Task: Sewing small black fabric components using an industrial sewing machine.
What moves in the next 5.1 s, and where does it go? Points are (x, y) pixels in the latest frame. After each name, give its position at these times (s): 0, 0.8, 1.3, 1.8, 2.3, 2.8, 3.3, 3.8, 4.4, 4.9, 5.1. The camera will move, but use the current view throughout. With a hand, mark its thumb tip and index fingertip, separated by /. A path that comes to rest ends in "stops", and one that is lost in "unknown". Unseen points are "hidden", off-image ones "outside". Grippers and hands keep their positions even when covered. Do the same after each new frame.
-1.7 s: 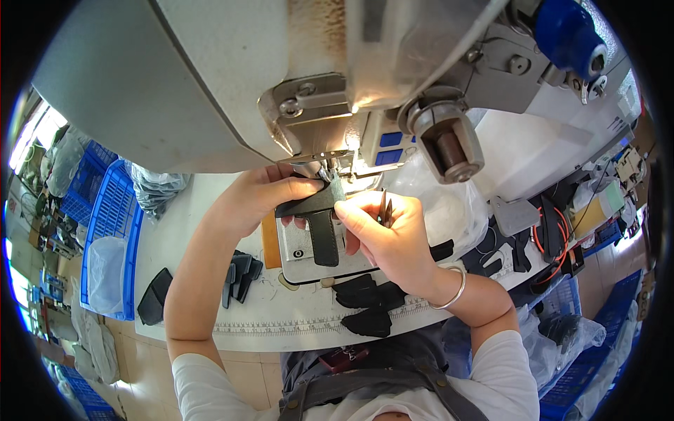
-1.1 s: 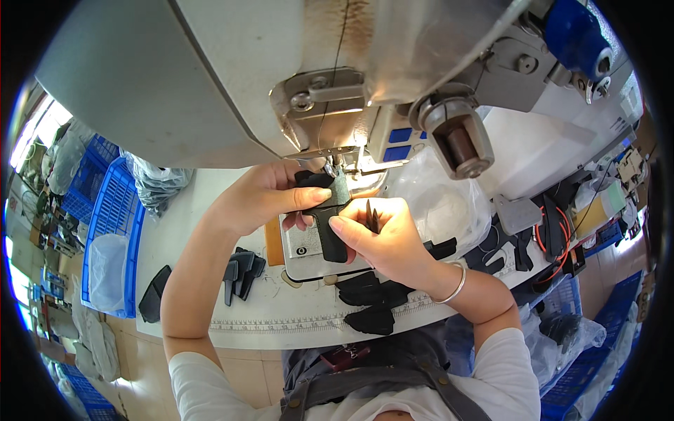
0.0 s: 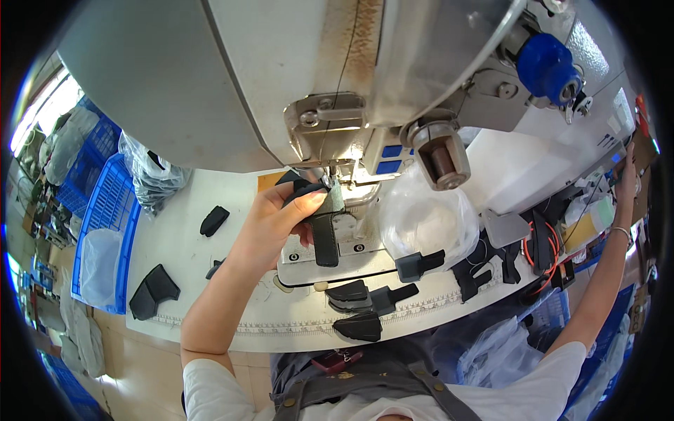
black thread snips: hidden (402, 259) (359, 254) (373, 259) (389, 311) (389, 298) (403, 292) (379, 337) (389, 297) (400, 287) (398, 283)
black fabric piece with strap: (324, 230) (322, 275) (305, 275) (304, 285) (355, 300) (349, 310) (362, 270) (361, 267) (348, 276) (350, 282) (344, 282)
small black fabric panel: (314, 197) (306, 249) (312, 243) (304, 249) (336, 300) (258, 255) (310, 288) (332, 308) (316, 296) (317, 285) (304, 294)
left hand: (319, 190)/(323, 198) (317, 253)/(313, 255) (309, 242)/(319, 246) (310, 253)/(311, 245) (353, 322)/(347, 267) (264, 255)/(295, 262) (314, 292)/(329, 266) (335, 307)/(337, 268) (296, 307)/(323, 272) (313, 308)/(314, 267) (300, 299)/(304, 274)
right hand: (630, 144)/(623, 157) (393, 273)/(398, 246) (344, 224)/(338, 243) (350, 245)/(351, 245) (358, 319)/(363, 306) (353, 310)/(362, 313) (375, 285)/(370, 272) (369, 312)/(363, 282) (352, 298)/(361, 233) (354, 303)/(355, 288) (354, 301)/(356, 288)

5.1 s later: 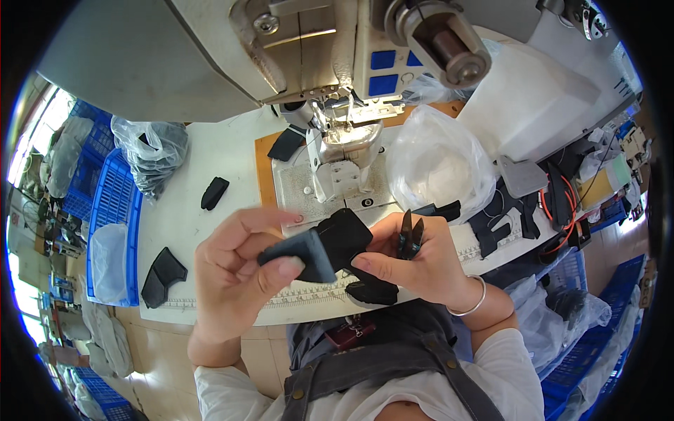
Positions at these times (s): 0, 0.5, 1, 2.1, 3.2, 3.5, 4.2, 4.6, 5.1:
black thread snips: (409, 238) (411, 239) (412, 243) (420, 240) (387, 155) (385, 156) (475, 172) (503, 172) (507, 172)
black fabric piece with strap: (348, 240) (353, 251) (353, 252) (371, 252) (323, 187) (322, 183) (312, 182) (318, 182) (319, 185)
small black fabric panel: (300, 256) (335, 228) (336, 232) (345, 226) (306, 155) (306, 154) (301, 153) (306, 153) (307, 154)
left hand: (295, 262)/(298, 233) (339, 232)/(326, 243) (337, 233)/(321, 249) (341, 233)/(349, 225) (311, 142)/(321, 139) (310, 144)/(320, 140) (303, 141)/(310, 136) (305, 142)/(312, 137) (309, 143)/(316, 139)
right hand: (360, 261)/(361, 246) (360, 260)/(358, 243) (361, 267)/(358, 247) (378, 238)/(385, 238) (343, 160)/(347, 185) (341, 159)/(343, 183) (452, 153)/(442, 165) (495, 168)/(505, 177) (497, 168)/(507, 176)

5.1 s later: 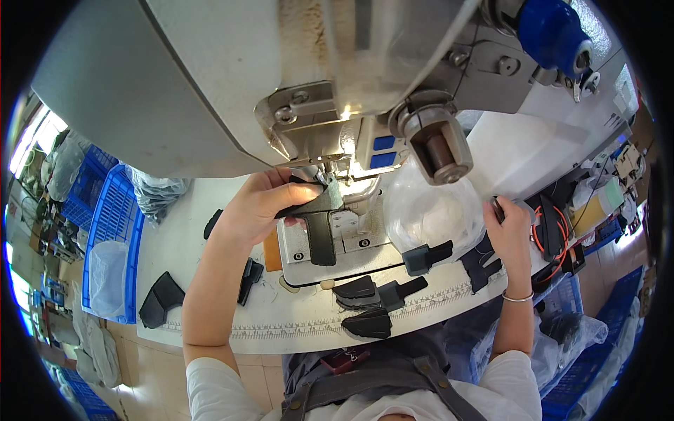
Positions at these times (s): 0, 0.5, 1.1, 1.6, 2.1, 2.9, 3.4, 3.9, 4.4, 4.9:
black thread snips: (498, 210) (432, 256) (364, 220) (364, 221) (368, 220) (368, 213) (367, 221) (367, 221) (361, 221) (367, 222)
black fabric piece with strap: (320, 229) (322, 231) (325, 238) (328, 242) (329, 243) (328, 236) (329, 239) (329, 239) (324, 225) (326, 226)
small black fabric panel: (311, 200) (310, 196) (318, 192) (316, 189) (316, 189) (315, 187) stops
left hand: (312, 190)/(319, 185) (309, 201)/(303, 192) (310, 229)/(322, 203) (311, 224)/(322, 206) (315, 228)/(326, 206) (312, 221)/(323, 197) (311, 224)/(322, 199) (307, 223)/(322, 199) (302, 218)/(316, 193) (302, 216)/(317, 194)
right hand: (489, 207)/(499, 215) (408, 251)/(407, 247) (330, 229)/(335, 243) (330, 227)/(335, 242) (332, 226)/(334, 243) (332, 220)/(334, 235) (331, 228)/(328, 241) (330, 226)/(327, 238) (330, 229)/(328, 244) (331, 229)/(328, 247)

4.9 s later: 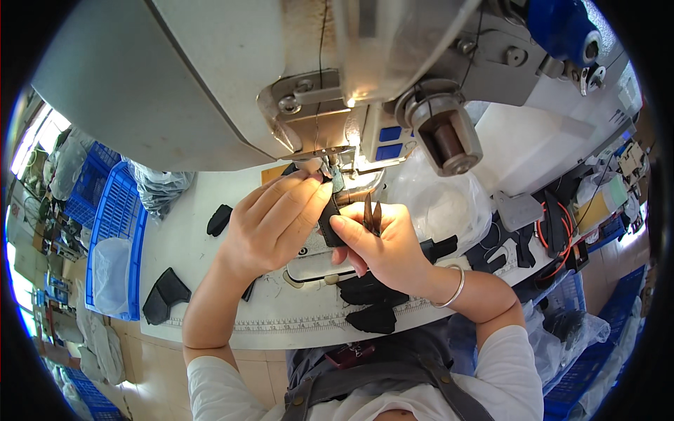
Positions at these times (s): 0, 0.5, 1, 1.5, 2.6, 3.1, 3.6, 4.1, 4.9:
black thread snips: (372, 216) (370, 213) (369, 211) (370, 212) (369, 210) (367, 210) (369, 215) (369, 289) (414, 280)
black fabric piece with strap: (331, 220) (329, 221) (328, 212) (327, 212) (326, 203) (323, 201) (324, 206) (310, 271) (236, 287)
small black fabric panel: (321, 176) (323, 177) (320, 173) (320, 173) hidden hidden hidden (290, 252) (228, 267)
left hand: (306, 210)/(321, 187) (307, 209)/(323, 188) (306, 206)/(316, 183) (306, 208)/(312, 187) (304, 198)/(311, 179) (305, 194)/(310, 177) (307, 196)/(311, 178) (278, 286)/(268, 240) (220, 264)/(219, 261)

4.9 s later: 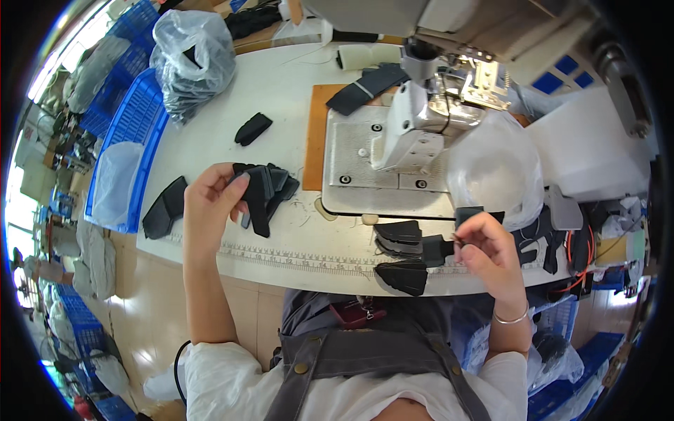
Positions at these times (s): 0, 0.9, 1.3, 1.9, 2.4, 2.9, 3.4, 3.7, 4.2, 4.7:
black thread snips: (463, 244) (491, 241) (504, 228) (489, 246) (473, 247) (464, 252) (465, 258) (464, 258) (458, 260) (458, 257)
black fabric piece with strap: (258, 207) (272, 200) stops
small black fabric panel: (254, 182) (275, 182) stops
black fabric piece with strap: (475, 218) (470, 220) (485, 214) (483, 219) (430, 216) (425, 213) (423, 219) (424, 227) (417, 229) (415, 227)
small black fabric panel: (398, 230) (398, 230) (398, 229) (396, 217) (394, 185) (419, 189) (428, 203) (440, 203) (436, 204) (434, 203)
left hand: (245, 178)/(243, 174) (398, 256)/(405, 235) (392, 248)/(394, 219) (393, 235)/(394, 203) (395, 208)/(398, 203) (415, 210)/(433, 167) (423, 210)/(414, 204) stops
right hand: (464, 250)/(461, 238) (489, 245)/(486, 223) (489, 232)/(504, 214) (464, 254)/(487, 245) (442, 245)/(452, 210) (429, 245)/(436, 219) (432, 245)/(441, 225) (434, 244)/(438, 224) (428, 243)/(434, 229) (428, 243)/(434, 226)

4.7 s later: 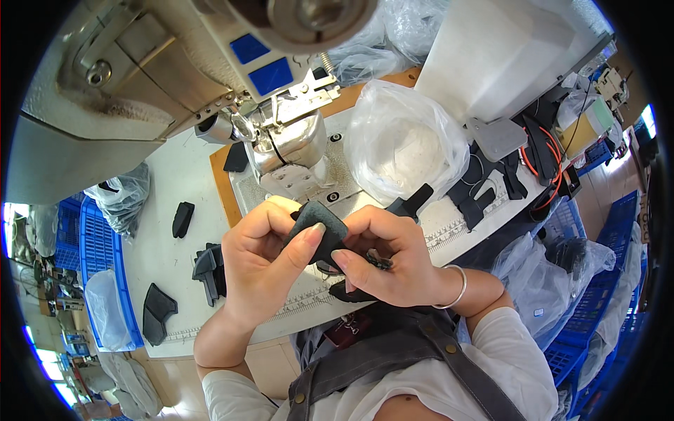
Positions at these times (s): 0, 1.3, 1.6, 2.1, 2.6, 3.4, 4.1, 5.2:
black thread snips: (378, 260) (329, 158) (330, 156) (325, 151) (320, 159) (315, 191) (317, 193) (308, 175)
black fabric piece with strap: (329, 249) (273, 207) (269, 203) (265, 195) (262, 195) (265, 195) (263, 188) (257, 171)
small black fabric panel: (316, 229) (245, 179) (244, 174) (240, 167) (240, 168) (246, 157) (242, 153) (235, 143)
left hand: (316, 236)/(304, 241) (248, 157)/(255, 159) (245, 152)/(253, 146) (241, 148)/(249, 135) (239, 149)/(248, 144) (260, 161)/(261, 164) (252, 157)/(257, 153) (237, 142)/(247, 137)
right hand: (340, 262)/(337, 245) (283, 173)/(295, 199) (284, 166)/(295, 197) (278, 163)/(291, 196) (279, 166)/(290, 197) (273, 206)/(290, 225) (277, 211)/(301, 232) (271, 190)/(291, 213)

